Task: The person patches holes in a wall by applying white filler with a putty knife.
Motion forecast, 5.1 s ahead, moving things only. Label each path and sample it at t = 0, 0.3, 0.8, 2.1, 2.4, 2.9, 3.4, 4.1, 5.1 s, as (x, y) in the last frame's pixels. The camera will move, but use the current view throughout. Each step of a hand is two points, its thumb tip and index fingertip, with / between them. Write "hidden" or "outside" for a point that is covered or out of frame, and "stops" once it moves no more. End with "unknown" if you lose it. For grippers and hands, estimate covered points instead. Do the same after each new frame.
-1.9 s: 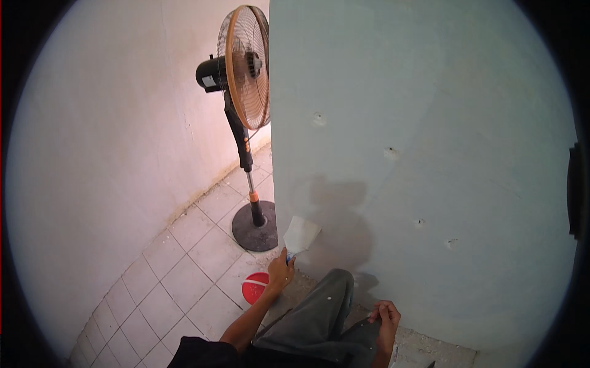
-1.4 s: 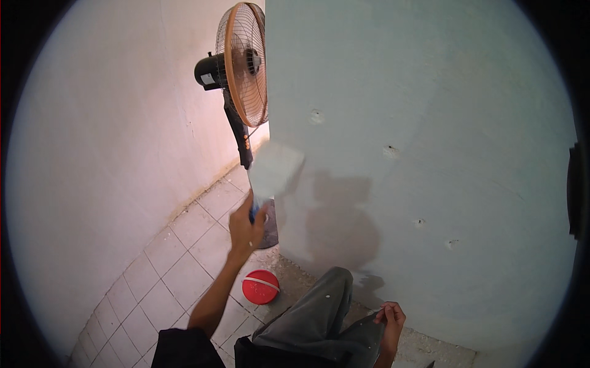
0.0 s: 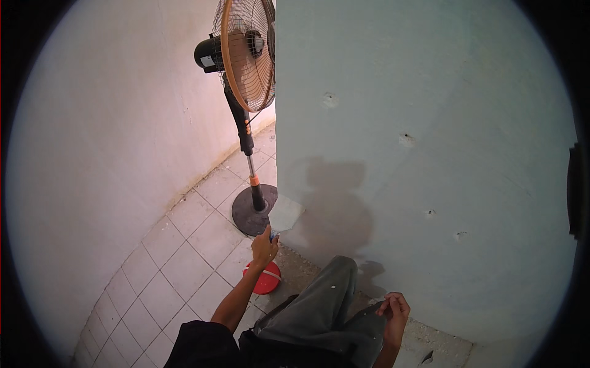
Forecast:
wide paintbrush with blue handle: (283, 217) (282, 222) (281, 228) (313, 244) (301, 243) (309, 203) (301, 239) (292, 248) (316, 245)
left hand: (277, 236)/(269, 226) (276, 240)/(269, 234) (275, 244)/(268, 241) (308, 264)/(300, 255) (296, 266)/(288, 258) (308, 230)/(299, 221) (297, 256)/(293, 250) (287, 266)/(281, 260) (312, 262)/(307, 255)
right hand: (394, 296)/(387, 298) (391, 296)/(384, 299) (397, 298)/(390, 300) (384, 289)/(376, 291) (434, 234)/(439, 221) (447, 192)/(452, 166) (451, 195)/(459, 169) stops

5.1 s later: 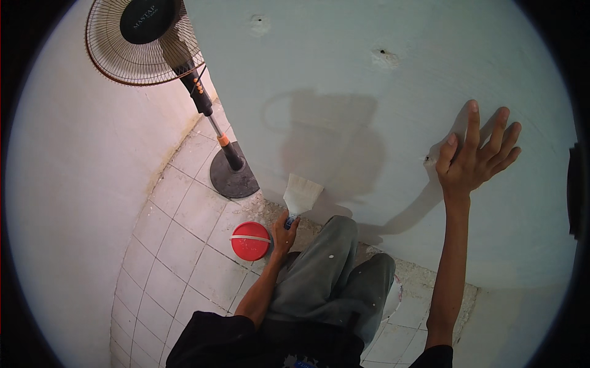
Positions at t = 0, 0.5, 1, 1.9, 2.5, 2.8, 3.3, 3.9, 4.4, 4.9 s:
wide paintbrush with blue handle: (300, 200) (300, 205) (299, 207) (294, 202) (274, 203) (275, 192) (262, 195) (258, 194) (251, 192) (251, 188)
left hand: (298, 219)/(291, 212) (299, 224)/(292, 214) (297, 227)/(292, 219) (293, 220)/(286, 219) (273, 221)/(266, 220) (274, 209)/(267, 207) (261, 212)/(255, 209) (253, 209)/(249, 208) (248, 209)/(244, 207) (247, 203)/(243, 201)

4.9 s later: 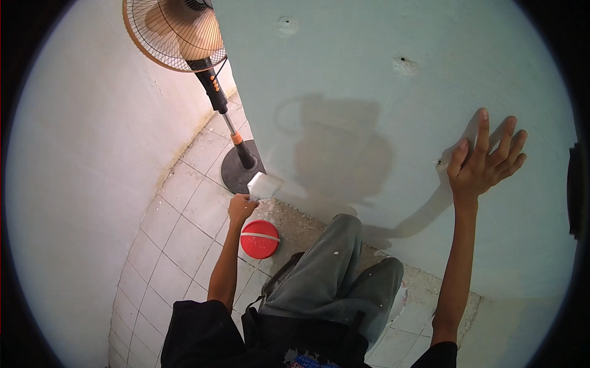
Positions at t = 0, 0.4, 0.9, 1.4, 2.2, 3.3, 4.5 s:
wide paintbrush with blue handle: (262, 188) (260, 166) (223, 66) (270, 191) (262, 117) (248, 7) outside
left hand: (257, 202)/(253, 199) (254, 182)/(250, 181) (209, 108)/(209, 102) (269, 211)/(259, 206) (249, 143)/(240, 135) (235, 56)/(218, 54) (254, 39)/(240, 45)
right hand: (466, 138)/(477, 110) (463, 137)/(470, 109) (461, 137)/(466, 107) (462, 135)/(467, 105) (448, 133)/(461, 108) (453, 129)/(461, 98) (460, 145)/(463, 113)

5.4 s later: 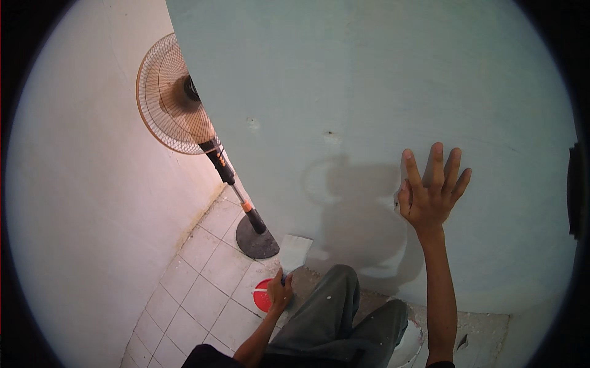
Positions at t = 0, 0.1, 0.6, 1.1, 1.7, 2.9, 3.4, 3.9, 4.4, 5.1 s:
wide paintbrush with blue handle: (292, 256) (280, 247) (230, 52) (270, 23) (303, 192) (307, 262) (235, 182) (180, 42) (213, 115) (277, 243)
left hand: (289, 274)/(279, 267) (279, 268)/(269, 260) (220, 102)/(213, 103) (255, 68)/(244, 83) (301, 224)/(286, 211) (305, 278)/(298, 275) (229, 215)/(223, 207) (169, 73)/(169, 85) (213, 145)/(209, 146) (278, 259)/(270, 252)

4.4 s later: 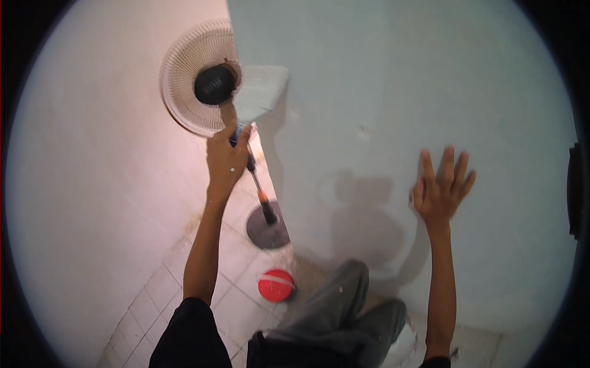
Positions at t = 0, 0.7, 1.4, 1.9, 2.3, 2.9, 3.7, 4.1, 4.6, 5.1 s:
wide paintbrush with blue handle: (255, 100) (291, 232) (289, 242) (285, 233) (287, 246) (290, 241) (395, 331) (380, 328) (368, 345) (366, 345)
left hand: (252, 127)/(247, 128) (290, 248)/(283, 241) (282, 256)/(276, 249) (283, 247)/(277, 239) (283, 259)/(279, 255) (288, 269)/(285, 258) (378, 336)/(381, 329) (365, 335)/(370, 328) (361, 341)/(363, 336) (359, 342)/(360, 338)
right hand: (430, 179)/(426, 151) (432, 180)/(432, 154) (433, 180)/(434, 155) (432, 180)/(436, 154) (431, 181)/(433, 153) (430, 209)/(429, 185) (387, 342)/(379, 337) (370, 335)/(366, 333) (366, 348)/(363, 346) (365, 348)/(363, 348)

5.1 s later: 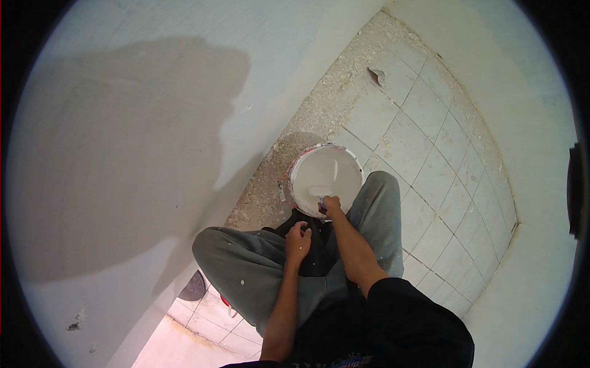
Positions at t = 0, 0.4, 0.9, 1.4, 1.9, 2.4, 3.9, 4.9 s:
wide paintbrush with blue handle: (320, 195) (320, 193) (317, 195) (319, 185) (326, 182) (326, 179) (322, 204) (331, 185)
right hand: (323, 197)/(322, 199) (322, 195)/(321, 196) (319, 203)/(315, 207) (322, 196)/(313, 205) (334, 192)/(327, 200) (327, 192)/(319, 201) (324, 208)/(317, 213) (341, 203)/(327, 214)

